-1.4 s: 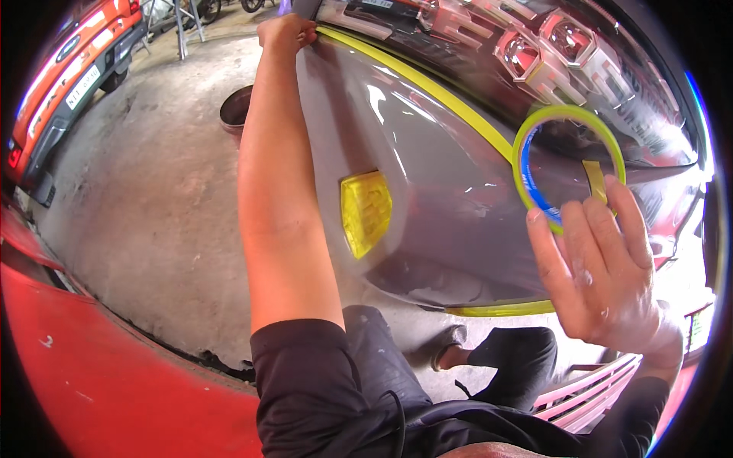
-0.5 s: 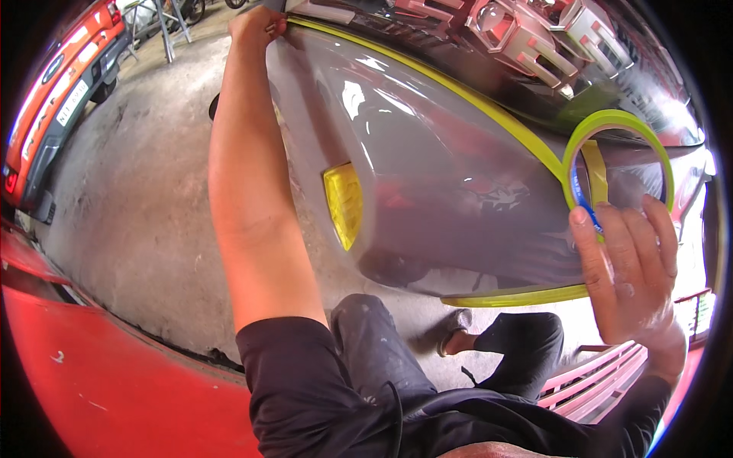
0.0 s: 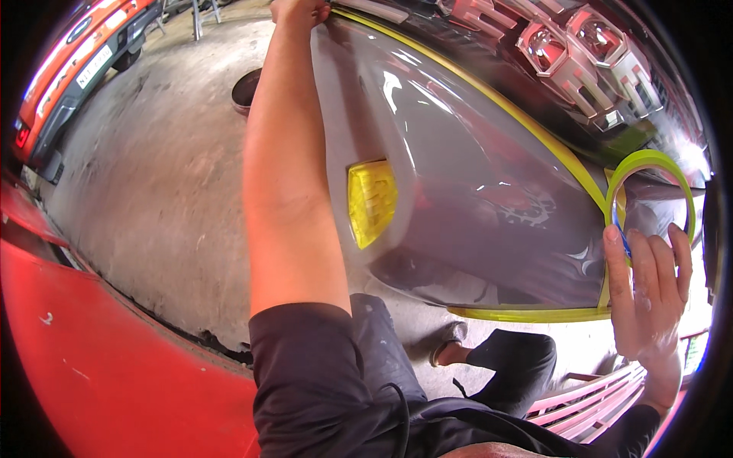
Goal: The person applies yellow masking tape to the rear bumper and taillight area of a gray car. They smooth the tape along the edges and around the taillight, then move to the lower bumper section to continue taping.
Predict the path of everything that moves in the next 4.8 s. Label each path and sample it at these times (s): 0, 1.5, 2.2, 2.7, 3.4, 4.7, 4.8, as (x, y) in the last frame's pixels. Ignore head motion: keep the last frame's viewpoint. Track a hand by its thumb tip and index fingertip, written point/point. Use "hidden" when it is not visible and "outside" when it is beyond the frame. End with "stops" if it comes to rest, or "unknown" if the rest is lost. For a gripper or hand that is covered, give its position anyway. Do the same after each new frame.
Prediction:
roll of yellow masking tape: (649, 206) (654, 205) (664, 203) (664, 195) (681, 185) (676, 175) (670, 174)
left hand: outside (302, 2)/(308, 3) (324, 9)/(331, 6) (358, 29)/(328, 5) (539, 129)/(536, 81) (581, 126)/(545, 76) (587, 124)/(545, 72)
right hand: (623, 254)/(618, 228) (629, 261)/(624, 226) (648, 261)/(632, 218) (639, 258)/(629, 214) (655, 243)/(648, 202) (671, 206)/(682, 210) (668, 215)/(676, 214)

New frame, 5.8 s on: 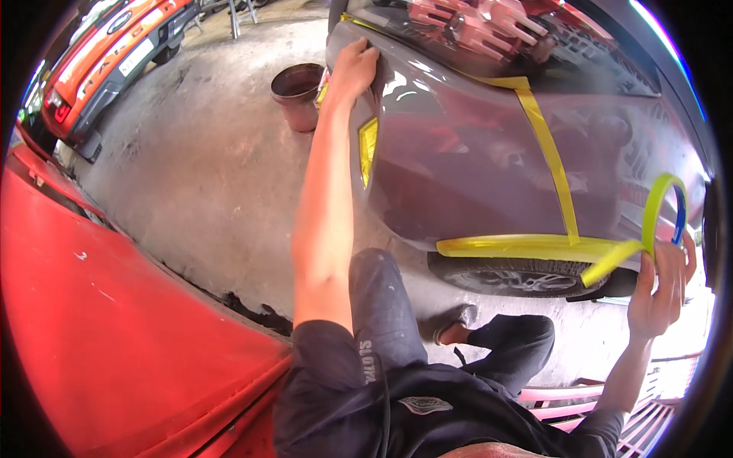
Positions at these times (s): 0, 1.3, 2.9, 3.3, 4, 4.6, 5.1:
roll of yellow masking tape: (665, 214) (673, 219) (554, 119) (591, 134) (615, 155) (634, 132) (647, 97)
left hand: (375, 46)/(369, 38) (359, 18)/(348, 7) (435, 84)/(433, 76) (392, 44)/(387, 40) (372, 32)/(371, 26) (369, 36)/(368, 31) (361, 32)/(357, 29)
right hand: (656, 256)/(659, 245) (665, 264)/(666, 253) (562, 163)/(560, 149) (596, 189)/(592, 175) (614, 206)/(609, 189) (650, 188)/(638, 166) (657, 147)/(646, 123)

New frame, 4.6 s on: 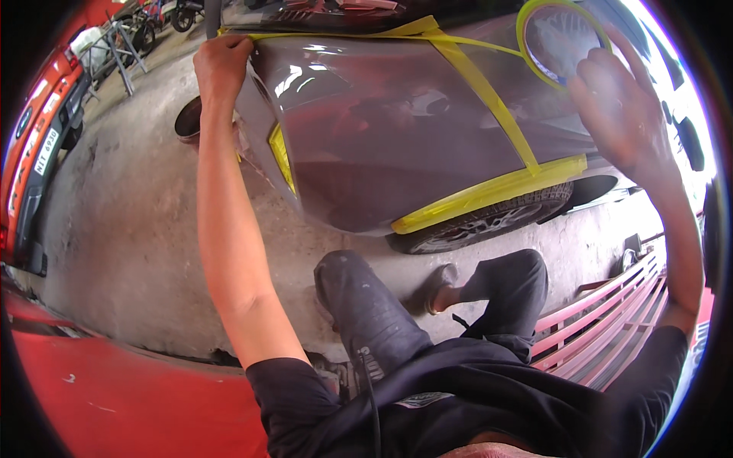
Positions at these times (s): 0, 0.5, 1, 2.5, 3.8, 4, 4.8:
roll of yellow masking tape: (564, 44) (565, 7) (582, 0) outside (554, 13) (660, 70) (629, 111)
left hand: (247, 41)/(245, 37) (237, 40)/(233, 39) (259, 28)/(259, 35) (258, 17)/(276, 12) (423, 21)/outside (428, 19)/outside (324, 37)/(256, 25)
right hand: (597, 94)/(579, 76) (588, 52)/(571, 32) (612, 47)/(598, 28) (602, 40)/(583, 20) (565, 35)/(565, 28) (633, 84)/(635, 73) (616, 144)/(621, 138)

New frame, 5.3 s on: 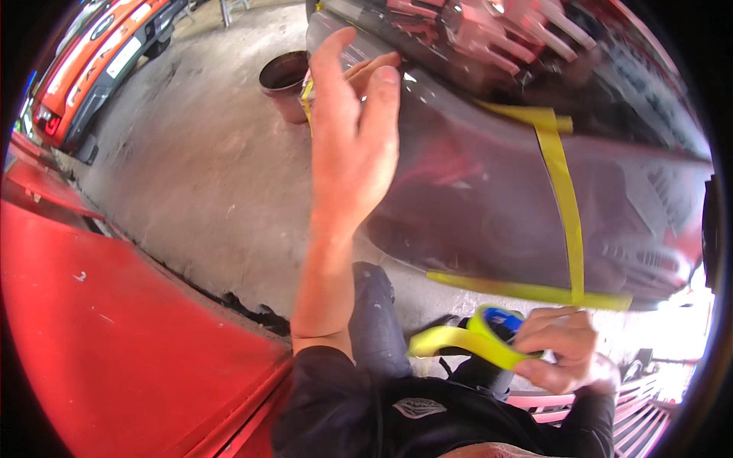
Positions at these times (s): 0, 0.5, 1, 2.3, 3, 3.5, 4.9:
roll of yellow masking tape: (502, 337) (545, 332) (364, 20) (182, 240) (310, 154) (301, 143) (308, 122)
left hand: (391, 73)/(354, 42) (343, 38)/(356, 46) (319, 43)/(317, 46) (165, 192)/(168, 199) (343, 12)/outside (341, 5)/outside (309, 70)/(316, 68)
right hand: (511, 368)/(517, 350) (587, 378)/(583, 360) (355, 14)/(367, 32) (171, 239)/(192, 233) (295, 159)/(313, 155) (284, 148)/(301, 143) (288, 152)/(291, 133)

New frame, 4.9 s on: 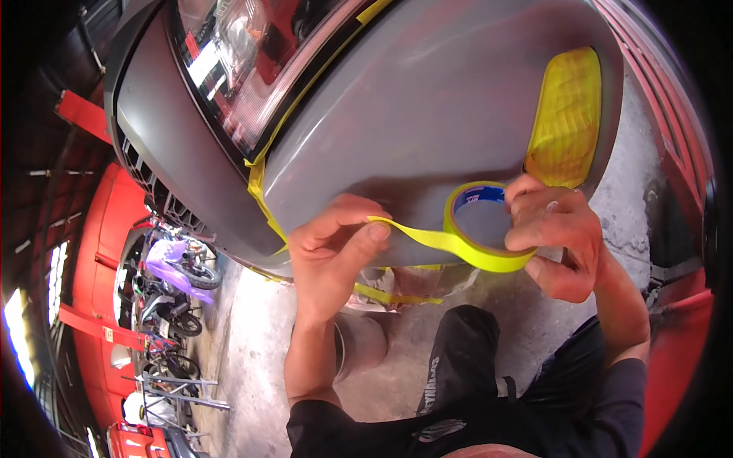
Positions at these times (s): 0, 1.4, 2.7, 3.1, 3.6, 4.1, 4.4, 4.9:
roll of yellow masking tape: (490, 226) (554, 159) (557, 191) (561, 201) (617, 126) (610, 66) (565, 1) outside
left hand: (382, 230)/(381, 217) (352, 259)/(350, 253) unknown
right hand: (537, 266)/(516, 250) (547, 197)/(546, 180) (549, 222)/(554, 206) (555, 232)/(561, 216) (596, 166)/(613, 148) (595, 116)/(608, 96) (590, 53)/(586, 28) outside

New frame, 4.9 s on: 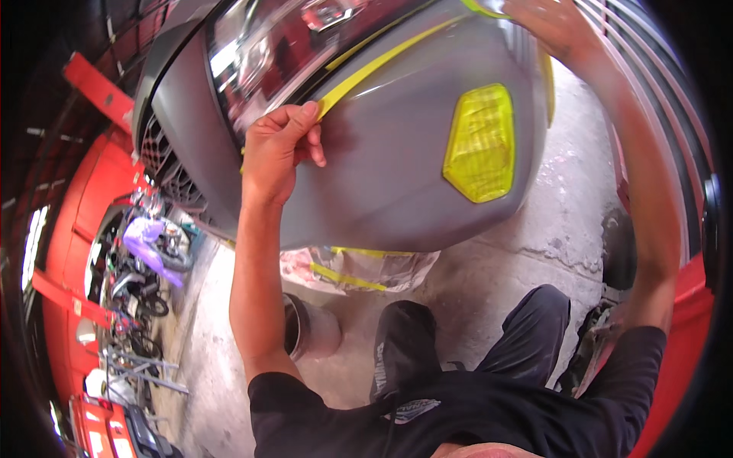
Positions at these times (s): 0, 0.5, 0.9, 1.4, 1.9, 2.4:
roll of yellow masking tape: (490, 5) (475, 3) hidden hidden hidden (477, 11)
left hand: (310, 104)/(317, 123) (255, 161)/(261, 166) (402, 211)/(373, 201) (481, 178)/(478, 162) (380, 180)/(380, 171) (262, 157)/(261, 152)
right hand: (521, 24)/(512, 17) (514, 22)/(491, 9) (497, 17)/(468, 3) outside (512, 6)/outside (490, 23)/(471, 14)

